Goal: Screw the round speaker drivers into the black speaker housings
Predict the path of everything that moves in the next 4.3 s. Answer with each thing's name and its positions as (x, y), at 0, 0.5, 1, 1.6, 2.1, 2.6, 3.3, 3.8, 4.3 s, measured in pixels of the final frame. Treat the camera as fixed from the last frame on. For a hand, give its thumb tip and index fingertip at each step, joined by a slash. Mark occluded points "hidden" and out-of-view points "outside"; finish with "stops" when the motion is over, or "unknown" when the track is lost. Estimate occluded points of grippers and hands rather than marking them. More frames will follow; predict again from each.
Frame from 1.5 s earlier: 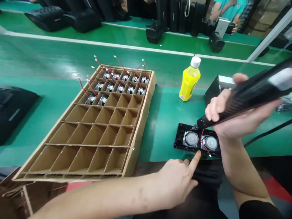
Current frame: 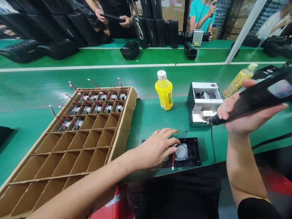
black electric screwdriver: (258, 99) hidden hidden (204, 114) (203, 113) (203, 116) (246, 106) (239, 99) (216, 120)
black speaker housing: (172, 153) (171, 154) (170, 154) (170, 154) (170, 154) (170, 154) (170, 153) (171, 154) (177, 150)
left hand: (174, 147)/(178, 146) (170, 175)/(179, 149) (167, 169)/(178, 149) (167, 168)/(177, 149) (166, 168)/(177, 149) (167, 166)/(178, 149) (171, 173)/(170, 163) (166, 166)/(178, 153) (167, 171)/(180, 151)

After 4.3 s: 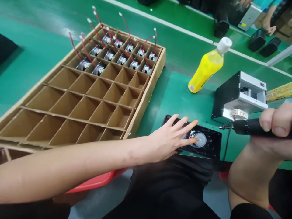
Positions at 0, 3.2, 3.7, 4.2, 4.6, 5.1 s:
black electric screwdriver: (267, 127) hidden hidden hidden (266, 105) (252, 103)
black speaker housing: (193, 137) (201, 139) (201, 139) (197, 139) stops
left hand: (177, 152)/(197, 140) (179, 151)/(194, 133) (177, 148)/(192, 135) (173, 146)/(191, 135) stops

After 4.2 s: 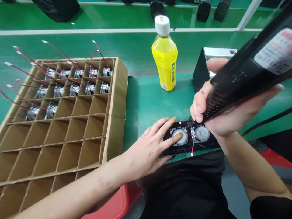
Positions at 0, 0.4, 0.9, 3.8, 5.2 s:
black electric screwdriver: hidden (228, 74) (212, 78) (190, 99) (193, 86)
black speaker housing: (190, 136) (190, 136) (190, 136) (198, 132) (200, 131)
left hand: (168, 152)/(181, 135) (167, 153)/(181, 135) (168, 152)/(182, 134) (173, 149)/(187, 133) (173, 149)/(188, 132)

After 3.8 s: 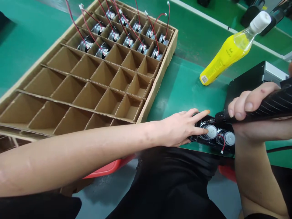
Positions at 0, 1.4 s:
black electric screwdriver: (269, 106) (283, 97)

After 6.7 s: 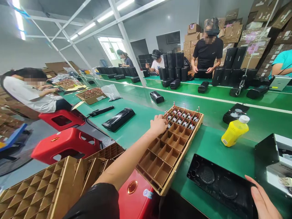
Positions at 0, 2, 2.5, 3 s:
black speaker housing: (223, 184) (216, 179) stops
round speaker driver with red wire: hidden hidden (183, 133) (184, 143)
right hand: (252, 185)/(246, 176) (233, 187)/(231, 175) (228, 189)/(227, 178) (228, 189)/(228, 178)

